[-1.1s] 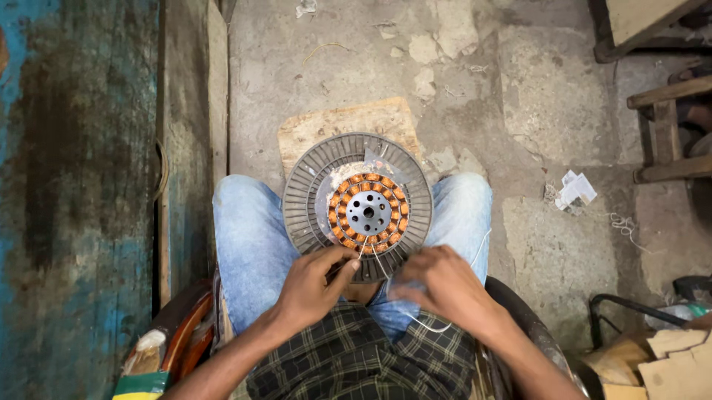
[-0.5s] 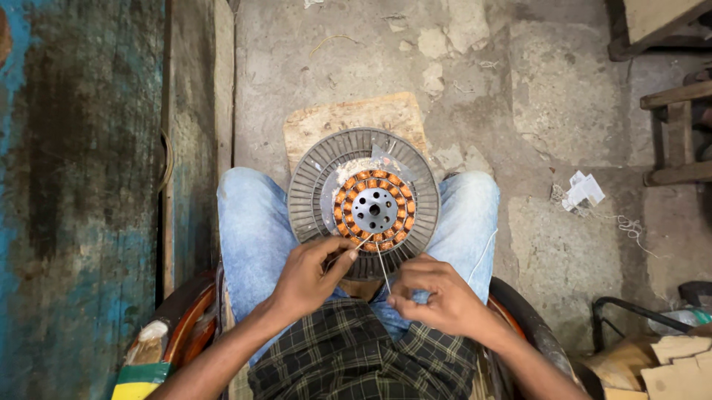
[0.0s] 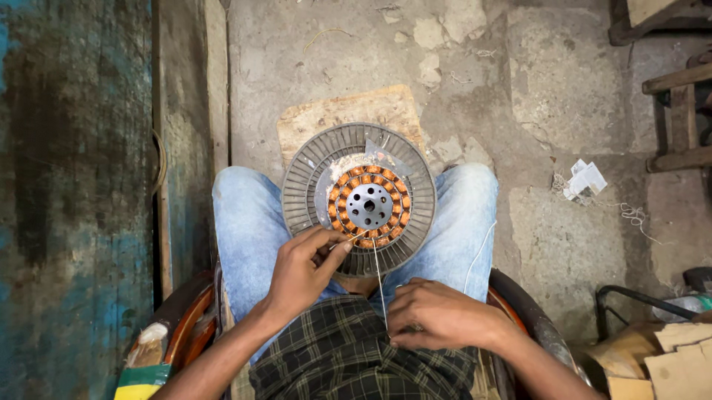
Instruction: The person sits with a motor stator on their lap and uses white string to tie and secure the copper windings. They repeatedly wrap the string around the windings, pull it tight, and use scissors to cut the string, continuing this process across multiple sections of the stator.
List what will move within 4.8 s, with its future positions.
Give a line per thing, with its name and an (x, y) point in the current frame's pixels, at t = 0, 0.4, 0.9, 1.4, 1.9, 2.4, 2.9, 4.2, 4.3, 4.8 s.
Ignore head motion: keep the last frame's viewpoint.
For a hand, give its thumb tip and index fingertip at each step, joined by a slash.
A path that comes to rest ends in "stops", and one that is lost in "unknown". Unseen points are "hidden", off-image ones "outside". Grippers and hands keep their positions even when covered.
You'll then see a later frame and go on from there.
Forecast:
white string: (379, 280) (384, 277) (368, 249) (407, 295) (374, 253) (405, 293) (409, 291) (409, 297) (409, 297) (406, 290)
left hand: (347, 246)/(345, 238) (348, 245)/(349, 236) (353, 250)/(351, 242) (366, 237)/(365, 234) (361, 235)/(365, 235) (362, 235)/(362, 233) (358, 249)/(359, 241) (354, 237)/(357, 228) (352, 235)/(354, 228) (347, 254)/(346, 247)
right hand: (396, 345)/(402, 335) (388, 321)/(397, 308) (371, 265)/(375, 260) (390, 261)/(387, 248) (377, 277)/(379, 273) (377, 232)/(375, 223) (368, 239)/(365, 229) (366, 236)/(367, 228) (366, 235)/(367, 226) (373, 227)/(374, 220)

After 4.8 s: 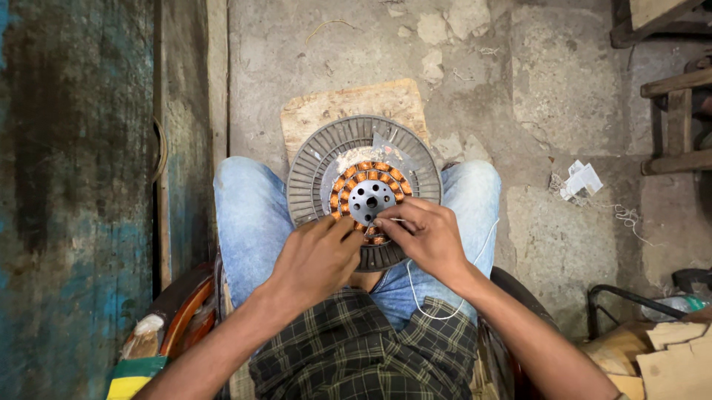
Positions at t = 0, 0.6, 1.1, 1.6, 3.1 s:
white string: (413, 289) (415, 292) (414, 291) (420, 305) (421, 304)
left hand: (354, 251)/(353, 244) (360, 258)/(358, 249) (360, 248)/(358, 241) (356, 241)/(352, 237) (363, 241)/(364, 232)
right hand: (381, 225)/(382, 217) (381, 216)/(386, 213) (385, 223)/(390, 219) (383, 259)/(383, 253) (382, 252)/(383, 245)

